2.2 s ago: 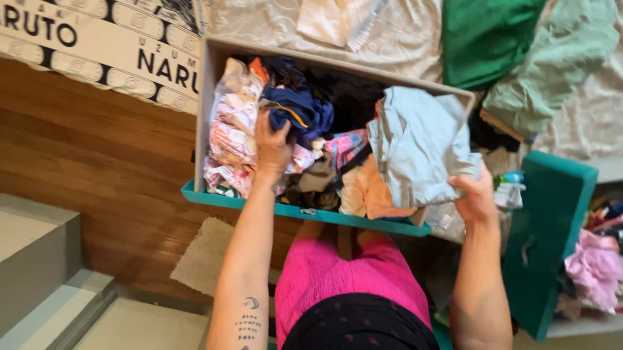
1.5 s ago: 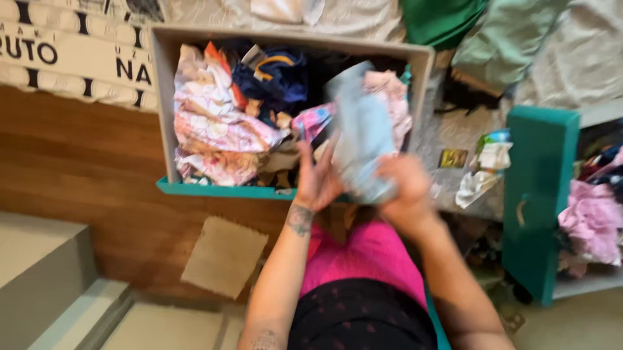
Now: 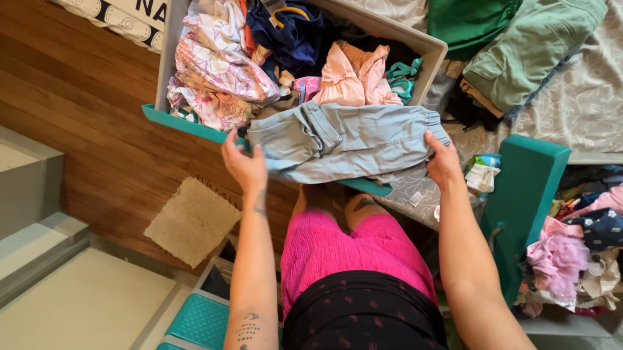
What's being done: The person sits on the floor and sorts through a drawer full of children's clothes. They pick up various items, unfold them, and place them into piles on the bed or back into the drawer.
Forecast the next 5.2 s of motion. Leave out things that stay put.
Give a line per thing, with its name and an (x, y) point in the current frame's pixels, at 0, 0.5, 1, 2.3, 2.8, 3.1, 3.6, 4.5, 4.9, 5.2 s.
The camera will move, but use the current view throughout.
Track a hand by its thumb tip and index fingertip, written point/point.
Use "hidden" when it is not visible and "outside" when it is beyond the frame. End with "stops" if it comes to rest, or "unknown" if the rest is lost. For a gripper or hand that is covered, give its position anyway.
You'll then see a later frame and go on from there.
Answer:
light blue pants: (349, 142) (349, 145) (298, 147) (333, 94) (326, 103) (341, 139) (357, 136) (394, 138) (386, 139) (365, 122)
left hand: (261, 144)/(240, 133) (307, 129)/(280, 120) (164, 171)/(157, 160) (108, 122)/(111, 120) (107, 141)/(111, 136) (195, 184)/(184, 181) (259, 168)/(276, 155) (254, 163)/(260, 153) (216, 188)/(219, 172) (231, 150)/(230, 146)
right hand: (428, 135)/(428, 130) (434, 148)/(443, 148) (437, 129)/(420, 127) (482, 29)/(474, 25) (495, 54)/(486, 52) (459, 127)/(460, 114) (446, 123)/(439, 114) (517, 123)/(511, 108) (542, 118)/(546, 87) (490, 119)/(487, 105)

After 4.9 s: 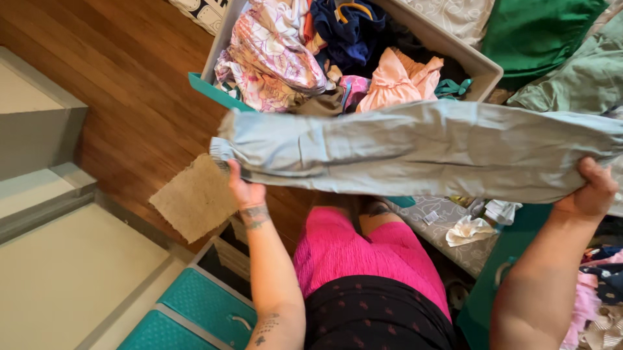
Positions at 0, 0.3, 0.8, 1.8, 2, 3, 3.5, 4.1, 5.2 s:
light blue pants: (419, 151) (397, 131) (394, 127) (435, 124) (391, 115) (418, 175) (561, 221) (622, 150) (622, 150)
left hand: (234, 162)/(239, 146) (256, 127)/(255, 123) (242, 118)/(222, 102) (398, 150)/(384, 117) (351, 114)/(347, 112) (390, 160)/(391, 147) (499, 175)/(493, 155) (489, 184)/(482, 169) (356, 93)/(356, 85)
right hand: (580, 164)/(591, 135) (521, 155)/(521, 140) (522, 147)/(525, 133) (514, 151)/(538, 148) (409, 167)/(435, 144) (441, 200)/(436, 179) (554, 234)/(574, 224) (573, 195)/(582, 194) (432, 76)/(448, 73)

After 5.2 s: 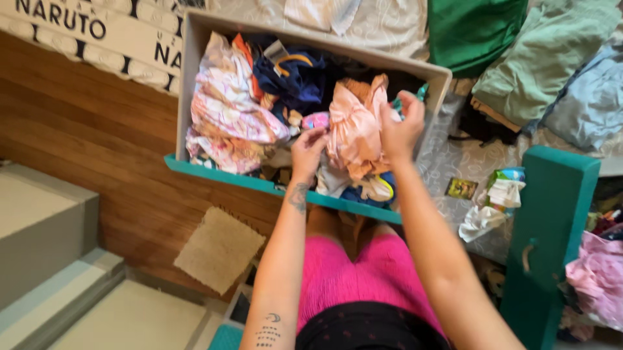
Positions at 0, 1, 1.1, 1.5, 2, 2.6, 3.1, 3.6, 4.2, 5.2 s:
peach ruffled dress: (358, 126) (434, 165) (467, 177) (518, 178) (527, 230) (516, 171) (525, 86) (522, 72) stops
bunch of pink floral clothes: (229, 107) (229, 107) (229, 107) (229, 107) (229, 107) (229, 107) (229, 107) (231, 112) (259, 117) (233, 141)
left hand: (326, 137)/(325, 129) (464, 269)/(477, 210) (462, 279)/(497, 240) (468, 231)/(475, 185) (454, 241)/(468, 218) (432, 199)/(424, 173) (284, 130)/(255, 107) (283, 152)/(252, 128) (233, 54)/(210, 43) (273, 121)/(274, 99)
right hand: (384, 107)/(399, 99) (472, 215)/(496, 195) (515, 214)/(533, 205) (526, 245)/(522, 231) outside/(574, 203) (543, 178)/(539, 145) (492, 89)/(510, 63) (277, 90)/(269, 62) (301, 109)/(285, 76) (294, 60)/(296, 57)

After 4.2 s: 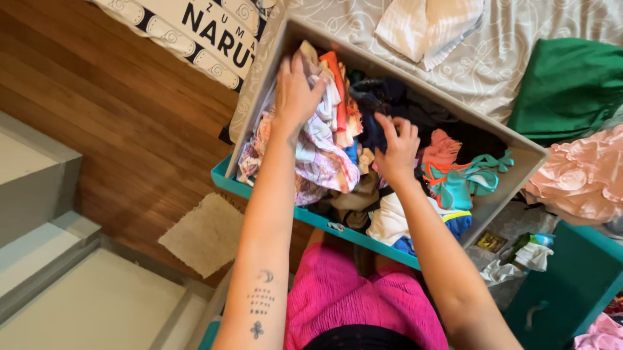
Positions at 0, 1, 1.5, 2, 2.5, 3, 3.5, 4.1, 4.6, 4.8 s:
dark grey sweatshirt with yellow lettering: hidden (388, 79) (388, 79) (388, 79) (388, 79) (399, 92) (404, 103) (422, 119) (420, 131) (446, 138)
bunch of pink floral clothes: (316, 136) (291, 160) (286, 157) (283, 157) (285, 155) (289, 155) (286, 151) (284, 145) (280, 162) (283, 167)
navy garment with yellow trim: (380, 109) (416, 138) (433, 152) stops
dark purple garment: hidden (374, 130) (376, 163) (382, 178) (373, 165) (386, 190) stops
left hand: (327, 76)/(300, 55) (358, 164)/(367, 142) (356, 169)/(364, 151) (361, 182)/(365, 158) (332, 156)/(339, 107) (338, 157)/(343, 121) (339, 158)/(350, 112) (338, 157)/(353, 124) (334, 176)/(351, 147) (334, 180)/(351, 153)
right hand: (379, 150)/(378, 116) (405, 110)/(408, 108) (332, 132)/(329, 126) (331, 134)/(332, 124) (356, 112)/(353, 107) (405, 119)/(406, 95) (399, 128)/(404, 113) (425, 138)/(434, 122) (438, 153)/(447, 143) (501, 168)/(515, 155)

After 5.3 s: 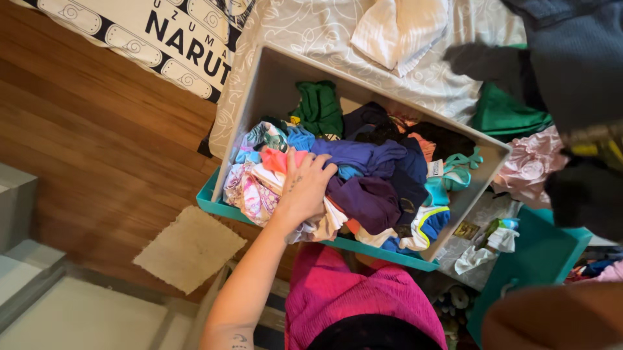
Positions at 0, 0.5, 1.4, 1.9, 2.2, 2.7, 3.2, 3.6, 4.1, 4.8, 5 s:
dark grey sweatshirt with yellow lettering: (569, 87) (497, 61) stops
small dark green garment: (317, 107) (317, 107) (357, 98) (341, 97) (337, 102) hidden hidden hidden hidden hidden hidden
tan pants: hidden hidden hidden hidden hidden hidden (322, 190) (322, 190) (340, 182) (328, 190) (323, 192)
bunch of pink floral clothes: (268, 190) (266, 185) (268, 172) (267, 170) (264, 176) (302, 154) (282, 145) (280, 149) (259, 167) stops
dark purple garment: (365, 201) (365, 201) (365, 201) (365, 201) (365, 201) (335, 84) (343, 136) stops
olive brown garment: hidden hidden hidden hidden hidden (337, 207) (337, 207) (352, 200) (354, 206) (353, 207) (359, 219)
left hand: (321, 199)/(333, 169) (322, 194)/(332, 166) (324, 181)/(332, 158) (326, 181)/(331, 158) (326, 186)/(332, 165) (288, 96)/(297, 75) (291, 162)/(316, 139) (280, 147)/(308, 138) (322, 191)/(324, 173) (319, 204)/(310, 186) (294, 198)/(278, 169)
right hand: (553, 215)/(559, 205) (347, 118)/(347, 103) (376, 113)/(364, 95) (379, 119)/(373, 100) (359, 117)/(361, 95) (349, 133)/(335, 119) (343, 146)/(340, 136) (361, 225)/(345, 219) (365, 223)/(352, 216) (373, 219)/(355, 211) (362, 223)/(354, 201)

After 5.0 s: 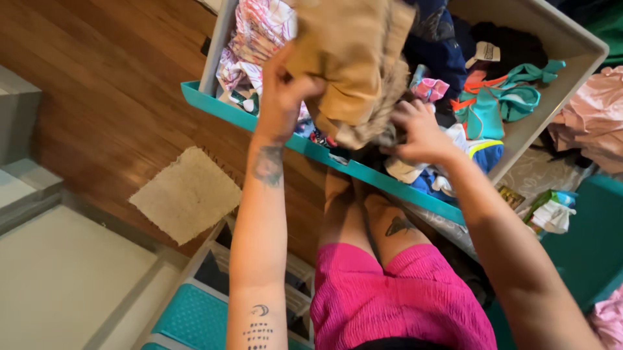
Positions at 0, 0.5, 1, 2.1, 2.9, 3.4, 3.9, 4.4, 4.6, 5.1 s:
tan pants: (350, 68) (423, 102) (445, 125) (529, 206) (467, 316) outside (612, 137) stops
bunch of pink floral clothes: (261, 49) (261, 49) (261, 49) (261, 49) (261, 49) (261, 49) (261, 49) (259, 32) (253, 25) (264, 30)
olive brown garment: (389, 136) (342, 110) (342, 110) (342, 110) (342, 110) (342, 110) (352, 120) (342, 137) (364, 135) (373, 138)
left hand: (313, 83)/(297, 48) (381, 86)/(407, 74) (397, 102)/(413, 99) (502, 285)/(575, 274) outside (506, 89)/(530, 40) (375, 155)/(359, 127) (298, 103)/(309, 90) (289, 81)/(302, 76) (273, 73)/(286, 64)
right hand: (391, 149)/(384, 120) (451, 145)/(472, 135) (499, 221)/(506, 204) (540, 253)/(523, 217) (579, 223)/(574, 206) outside (409, 115)/(413, 107) (322, 130)/(326, 121) (336, 135)/(339, 126) (347, 139)/(351, 131)

